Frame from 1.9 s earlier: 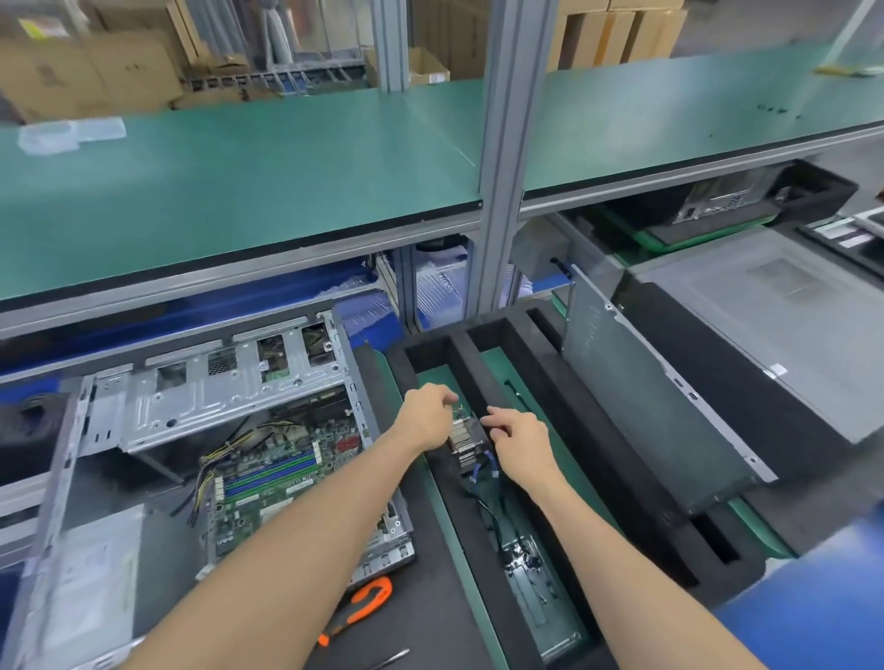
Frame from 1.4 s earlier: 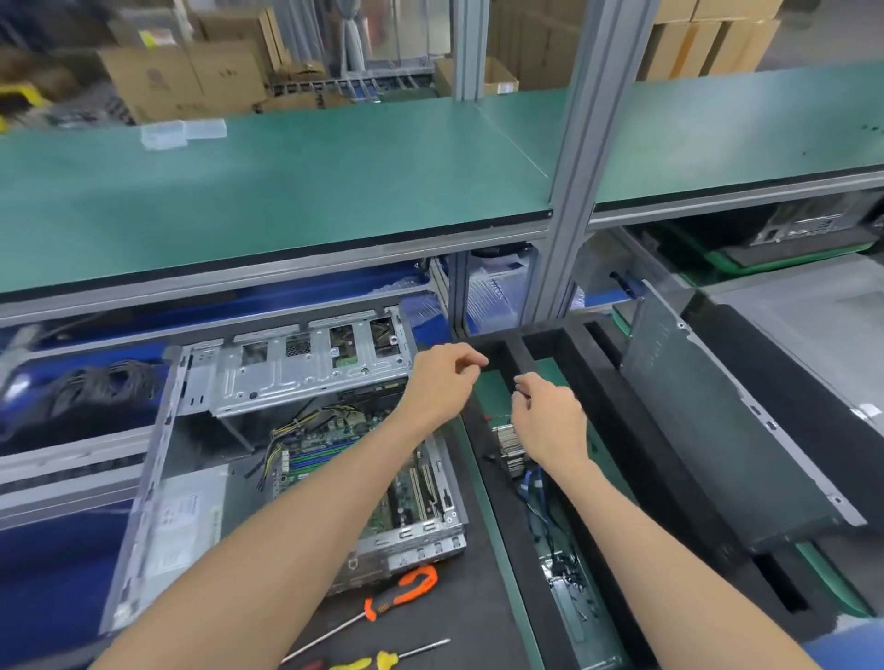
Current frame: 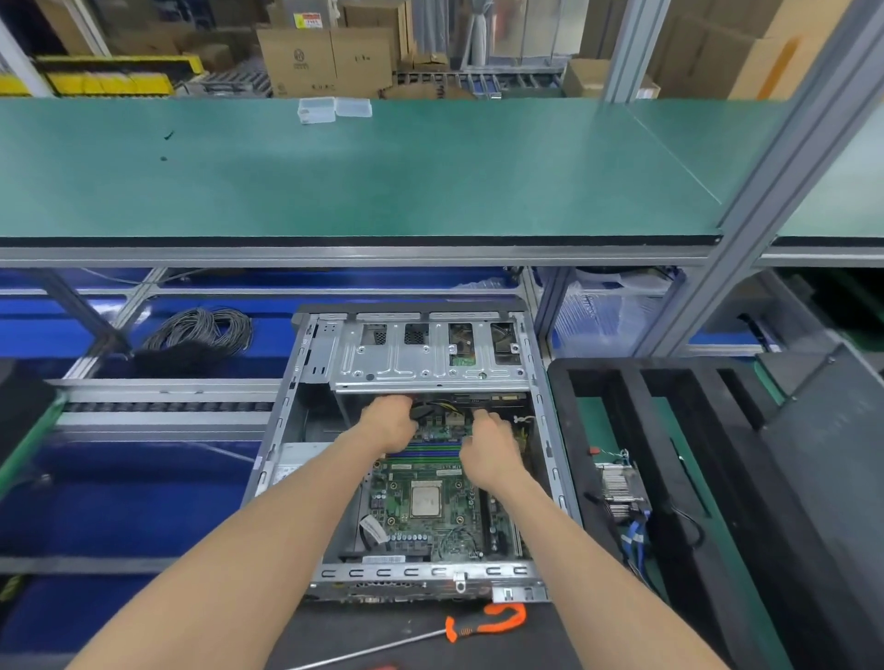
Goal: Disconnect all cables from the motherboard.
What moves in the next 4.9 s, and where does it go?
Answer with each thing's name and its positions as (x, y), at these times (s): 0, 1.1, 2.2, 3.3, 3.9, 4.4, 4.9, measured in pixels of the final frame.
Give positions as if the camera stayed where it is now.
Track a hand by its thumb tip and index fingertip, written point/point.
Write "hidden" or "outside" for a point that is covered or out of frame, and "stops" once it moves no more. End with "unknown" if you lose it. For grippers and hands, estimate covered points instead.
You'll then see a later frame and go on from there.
right hand: (472, 438)/(475, 416) (468, 422)/(466, 434) (465, 425)/(452, 426) (467, 429)/(449, 418) (455, 418)/(453, 423) (464, 425)/(449, 425) (470, 425)/(447, 415)

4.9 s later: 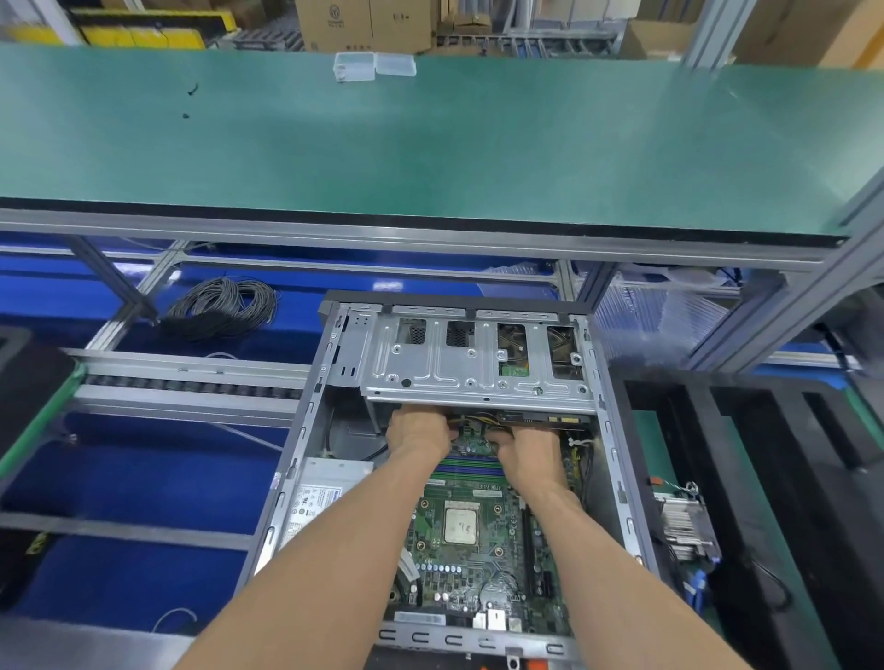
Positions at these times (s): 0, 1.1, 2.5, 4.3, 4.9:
yellow and black power cable bundle: (472, 421) (496, 430) (417, 432) hidden hidden
left hand: (453, 428)/(424, 419) (486, 434)/(484, 433) (492, 443)/(482, 450) unknown
right hand: (515, 441)/(488, 426) (509, 453)/(515, 469) (510, 453)/(519, 466) (498, 448)/(510, 459) (498, 447)/(515, 453)

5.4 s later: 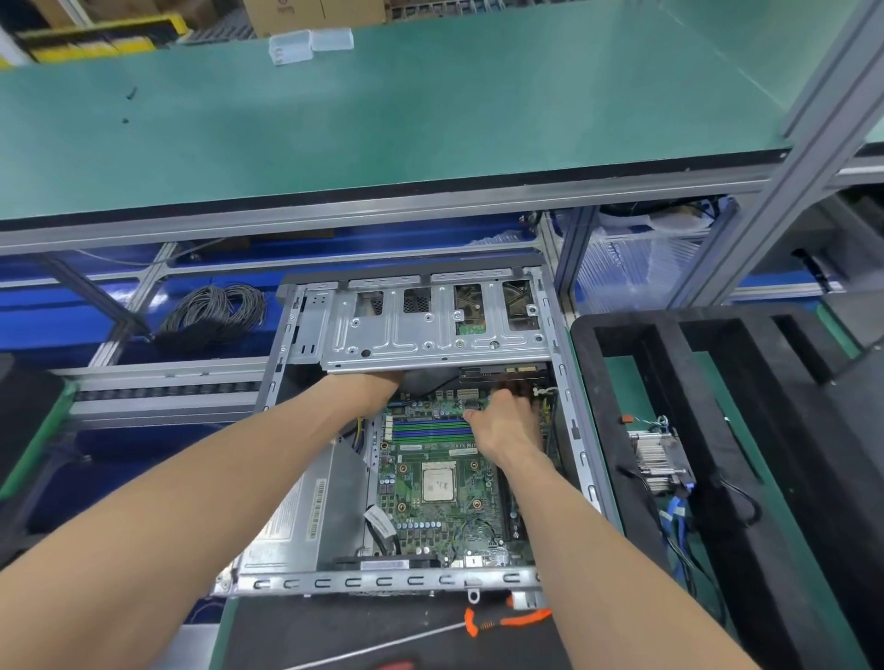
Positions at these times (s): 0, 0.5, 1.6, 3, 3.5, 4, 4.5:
left hand: (399, 386)/(384, 374) (365, 432)/(363, 417) (368, 407)/(371, 411) (375, 402)/(378, 406) (375, 380)/(376, 358) (424, 388)/(416, 390) (459, 393)/(459, 414)
right hand: (469, 405)/(487, 411) (469, 405)/(488, 409) (467, 406)/(486, 406) (468, 402)/(487, 410) (469, 403)/(488, 406) (470, 402)/(486, 411) (485, 422)/(485, 414)

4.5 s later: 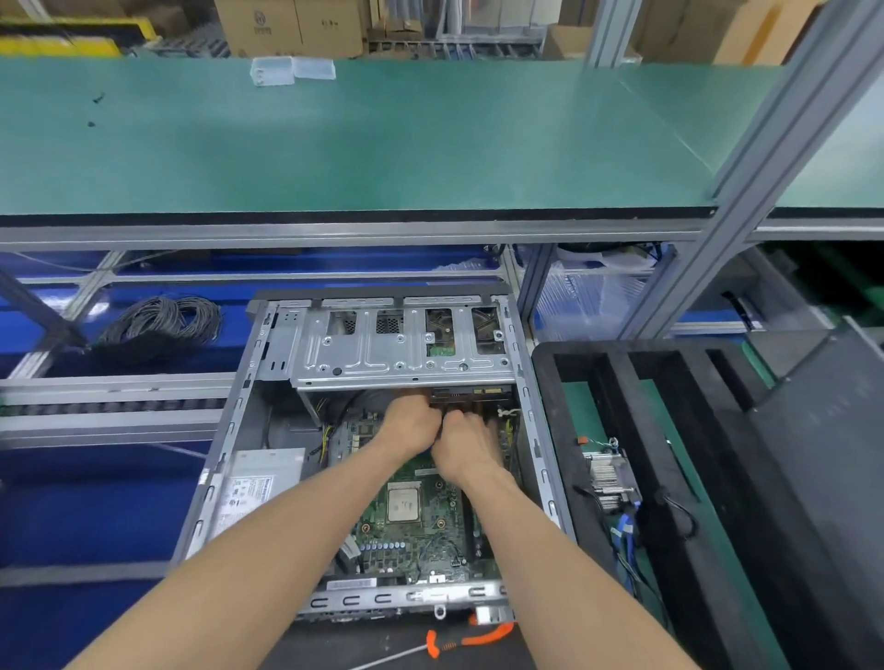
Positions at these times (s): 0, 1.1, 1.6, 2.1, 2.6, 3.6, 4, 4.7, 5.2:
left hand: (427, 414)/(426, 434) (487, 401)/(479, 397) (488, 406)/(484, 431) (485, 406)/(480, 435) (477, 391)/(487, 406) (509, 419)/(490, 430) (508, 419)/(491, 430) (504, 418)/(486, 434) (466, 399)/(467, 413)
right hand: (452, 442)/(451, 434) (519, 356)/(519, 371) (524, 371)/(517, 355) (519, 374)/(517, 350) (519, 369)/(516, 356) (527, 355)/(517, 362) (531, 351)/(526, 366) (520, 349)/(525, 374) (518, 348)/(523, 371)

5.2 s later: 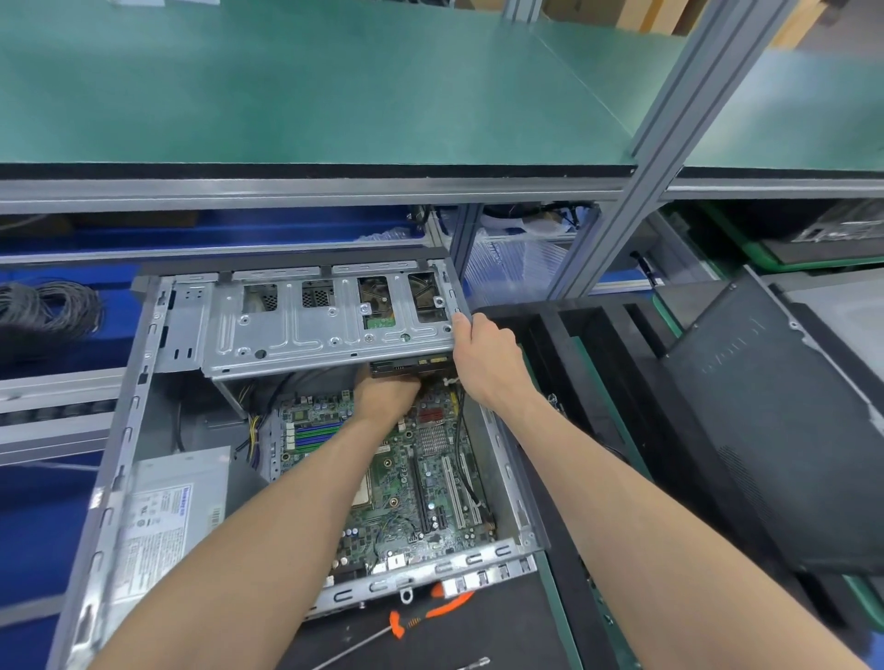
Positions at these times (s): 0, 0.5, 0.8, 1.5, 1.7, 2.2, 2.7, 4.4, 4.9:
black front-panel cable: (461, 450) (461, 450) (461, 450) (468, 445) (469, 443) (467, 441) (465, 433) (427, 376) (427, 376)
left hand: (408, 372)/(410, 386) (385, 344)/(396, 344) (418, 405)/(409, 413) (494, 525)/(485, 499) (498, 525)/(474, 507) (495, 526)/(460, 512) (499, 516)/(461, 516) unknown

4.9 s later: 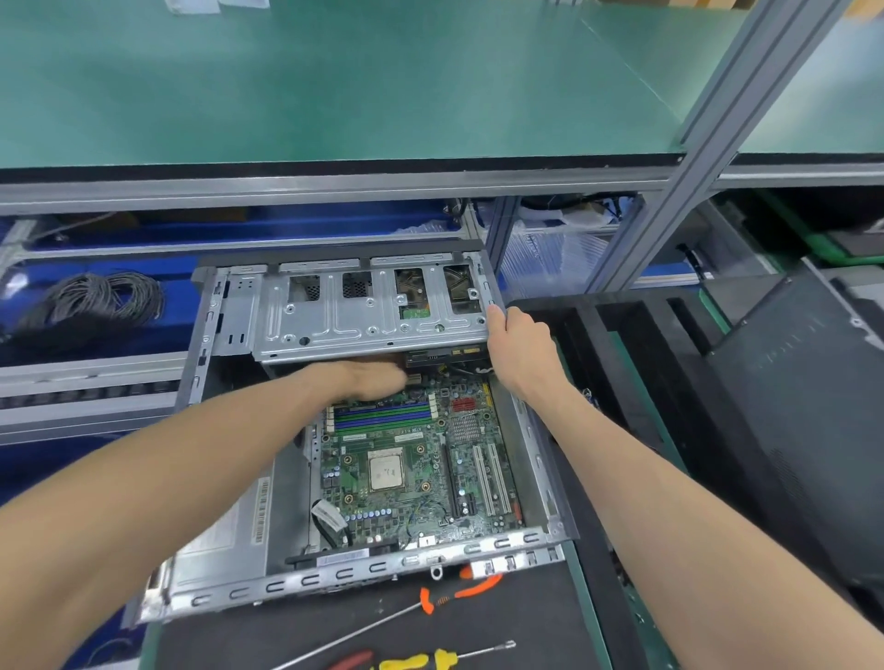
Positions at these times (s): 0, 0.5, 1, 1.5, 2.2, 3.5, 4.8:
left hand: (399, 375)/(399, 382) (362, 391)/(373, 396) (348, 384)/(331, 395) (333, 392)/(322, 393) (325, 400)/(330, 406) (323, 395)/(342, 408) (364, 388)/(360, 402)
right hand: (499, 308)/(498, 322) (495, 308)/(507, 309) (442, 406)/(445, 393) (436, 376)/(450, 393) (437, 382)/(450, 390) (437, 381)/(438, 384) (423, 453)/(405, 440)

